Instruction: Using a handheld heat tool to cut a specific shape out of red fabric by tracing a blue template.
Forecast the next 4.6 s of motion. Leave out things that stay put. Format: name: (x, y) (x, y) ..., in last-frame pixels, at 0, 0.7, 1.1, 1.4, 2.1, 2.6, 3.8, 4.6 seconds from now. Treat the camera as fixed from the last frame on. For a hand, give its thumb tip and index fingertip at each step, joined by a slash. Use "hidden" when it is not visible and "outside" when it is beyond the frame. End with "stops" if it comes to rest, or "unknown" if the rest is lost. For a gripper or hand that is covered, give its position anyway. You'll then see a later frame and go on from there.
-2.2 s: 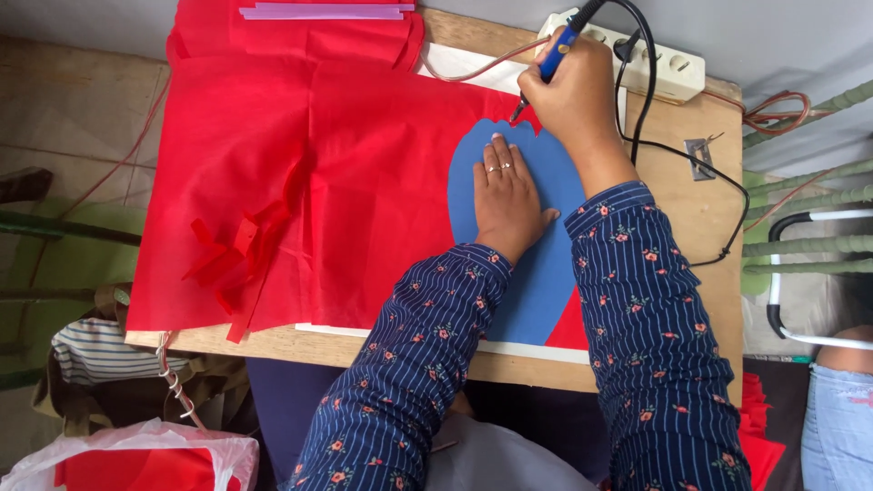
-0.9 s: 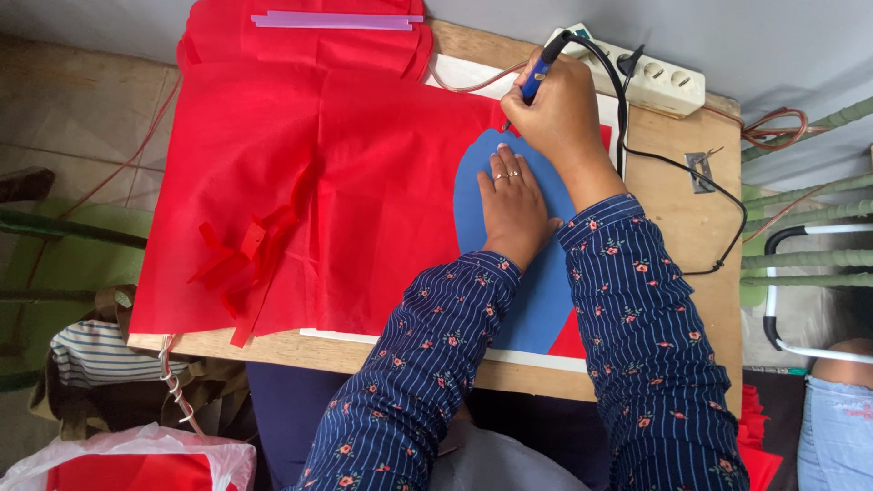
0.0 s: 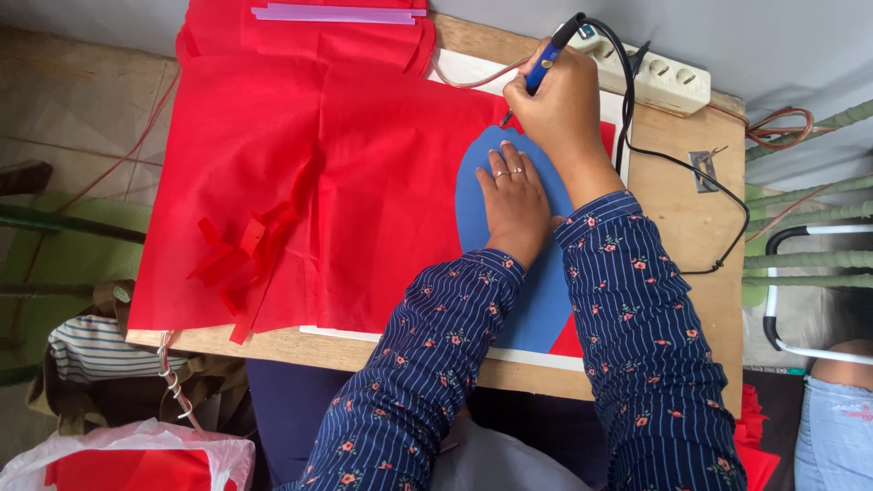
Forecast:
blue corded soldering iron: (537, 75) (524, 77) (519, 81) (516, 82) (508, 91) (504, 93) (522, 87) (492, 112)
left hand: (565, 217)/(520, 151) (557, 201)/(523, 152) (562, 206)/(522, 151) (561, 203)/(523, 152) (568, 205)/(524, 148) (568, 205)/(529, 150) (564, 216)/(524, 151) (560, 195)/(536, 153)
right hand: (523, 77)/(528, 81) (514, 78)/(518, 82) (507, 82)/(512, 82) (505, 85)/(510, 85) (497, 99)/(503, 99) (492, 102)/(500, 107) (511, 88)/(512, 88) (478, 117)/(480, 120)

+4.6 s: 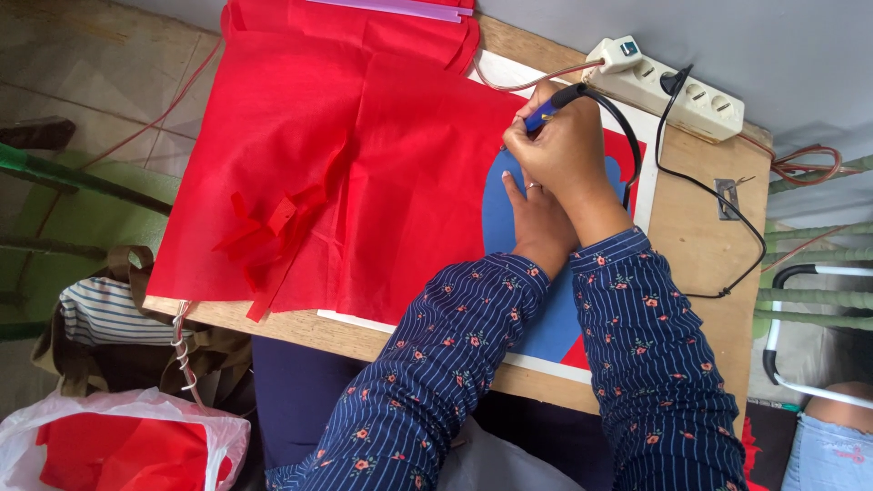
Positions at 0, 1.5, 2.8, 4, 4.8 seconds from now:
blue corded soldering iron: (537, 119) (554, 101) (524, 153) (527, 122) (512, 83)
right hand: (523, 122)/(524, 125) (538, 102)/(538, 109) (503, 160)/(512, 159) (506, 132)/(507, 136) (494, 89)/(514, 49)

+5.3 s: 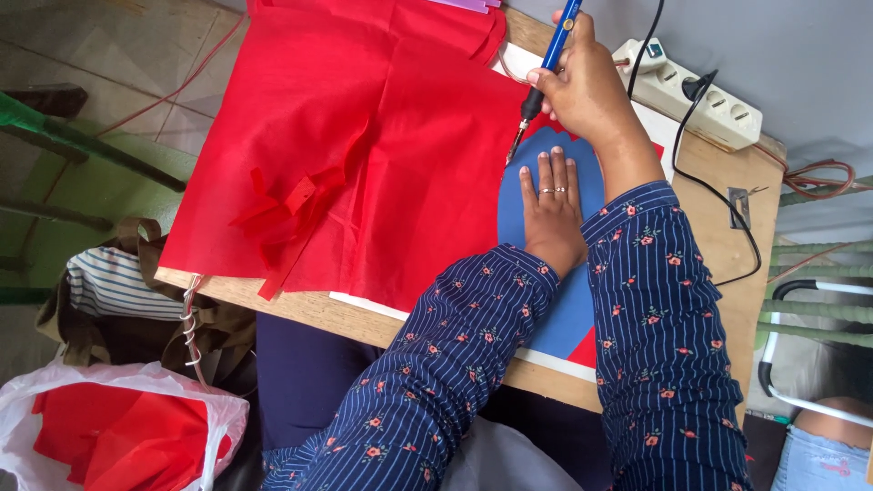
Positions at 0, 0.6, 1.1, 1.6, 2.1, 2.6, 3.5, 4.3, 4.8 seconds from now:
blue corded soldering iron: (546, 71) (545, 76) (537, 84) (536, 88) (530, 96) (528, 98) outside (774, 398) (567, 341)
left hand: (581, 236)/(570, 161) (589, 234)/(570, 161) (583, 241)/(570, 161) (589, 218)/(570, 160) (589, 214)/(569, 159) (591, 213)/(569, 159) (570, 211)/(567, 174) (526, 194)/(529, 167) (522, 221)/(548, 195)
right hand: (532, 72)/(550, 21) (532, 78)/(548, 29) (522, 87)/(537, 38) (521, 92)/(534, 45) (514, 100)/(525, 56) (510, 106)/(522, 60) outside (757, 382)/(772, 381) (546, 324)/(553, 321)

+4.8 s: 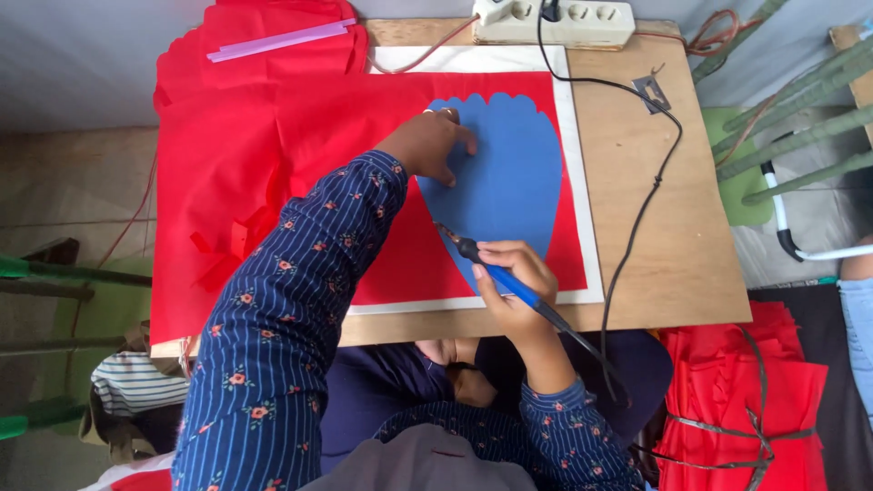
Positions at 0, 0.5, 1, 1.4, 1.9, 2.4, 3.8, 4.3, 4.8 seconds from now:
blue corded soldering iron: (499, 274) (490, 261) (490, 260) (488, 263) (486, 267) (488, 270) (490, 289) (489, 296) (492, 304)
left hand: (453, 183)/(471, 151) (481, 192)/(508, 159) (487, 188)/(515, 157) (488, 187)/(515, 157) (487, 187)/(503, 165) (487, 185)/(493, 176) (486, 195)/(495, 186) (483, 199)/(492, 197) (481, 198)/(491, 199)
right hand: (475, 263)/(481, 258) (475, 245)/(477, 248) (476, 244)/(478, 248) (474, 246)/(476, 253) (473, 248)/(476, 257) (475, 251)/(477, 259) (478, 273)/(481, 279) (479, 282)/(482, 285) (480, 288)/(481, 289)

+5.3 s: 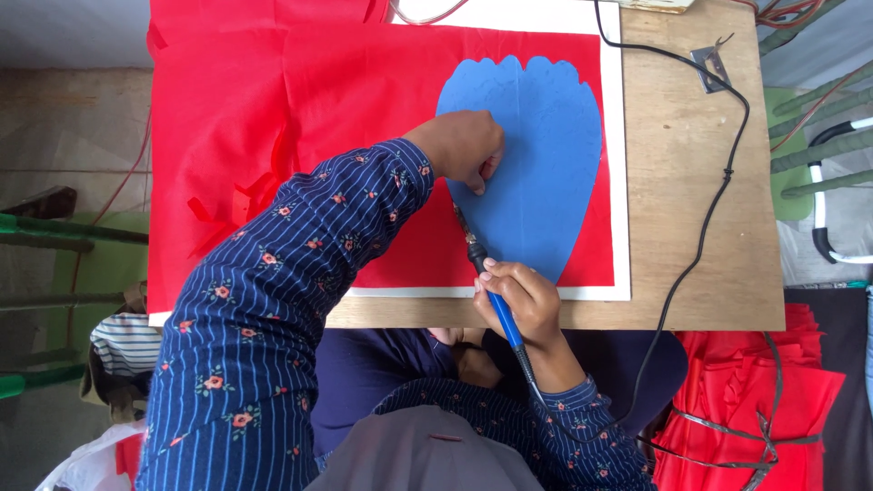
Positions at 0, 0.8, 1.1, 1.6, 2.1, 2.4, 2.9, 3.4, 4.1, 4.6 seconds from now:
blue corded soldering iron: (494, 297) (501, 302) (504, 304) (511, 310) (521, 320) (527, 323) (536, 327) (541, 329) (550, 337) (555, 345)
left hand: (478, 189)/(483, 178) (479, 188)/(488, 187) (476, 193)/(486, 186) (477, 195)/(487, 195) (480, 202)/(487, 192) stops
right hand: (479, 281)/(482, 283) (487, 286)/(491, 295) (488, 287)/(492, 296) (496, 291)/(499, 300) (503, 300)/(507, 309) (509, 301)/(513, 311) (518, 305)/(521, 316) (522, 305)/(526, 317) (531, 315)/(536, 327) (538, 323)/(541, 335)

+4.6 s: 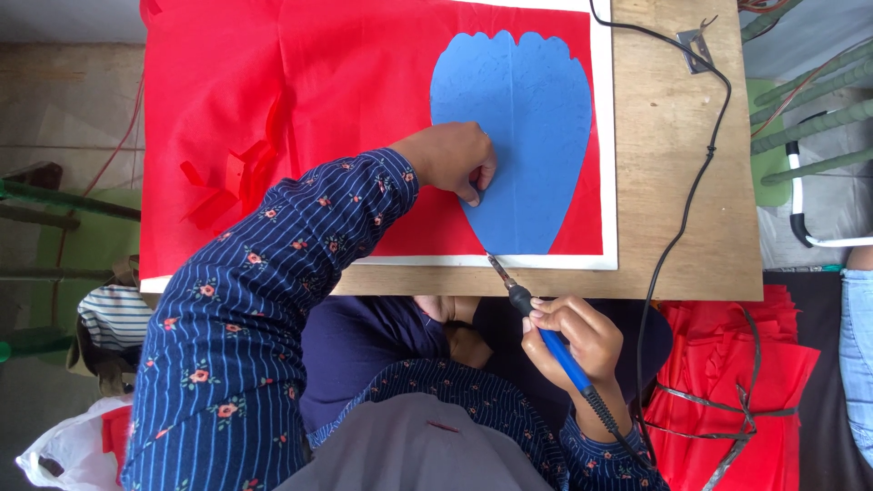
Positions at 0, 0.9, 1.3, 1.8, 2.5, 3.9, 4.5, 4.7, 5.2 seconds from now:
blue corded soldering iron: (548, 336) (573, 332) (610, 264) (540, 226) (526, 210) (517, 238) (500, 258) (505, 283) (496, 266)
left hand: (473, 200)/(480, 191) (472, 199)/(479, 188) (473, 199)/(479, 188) (474, 198)/(480, 187) (476, 197)/(483, 187) (472, 170)/(486, 159) (465, 165)/(479, 158) stops
right hand: (531, 314)/(535, 326) (551, 320)/(559, 325) (580, 262)/(590, 255) (517, 225)/(521, 224) (503, 210)/(507, 213) (492, 233)/(495, 230) (471, 252)/(481, 244) (475, 272)/(484, 265) (469, 256)/(478, 249)

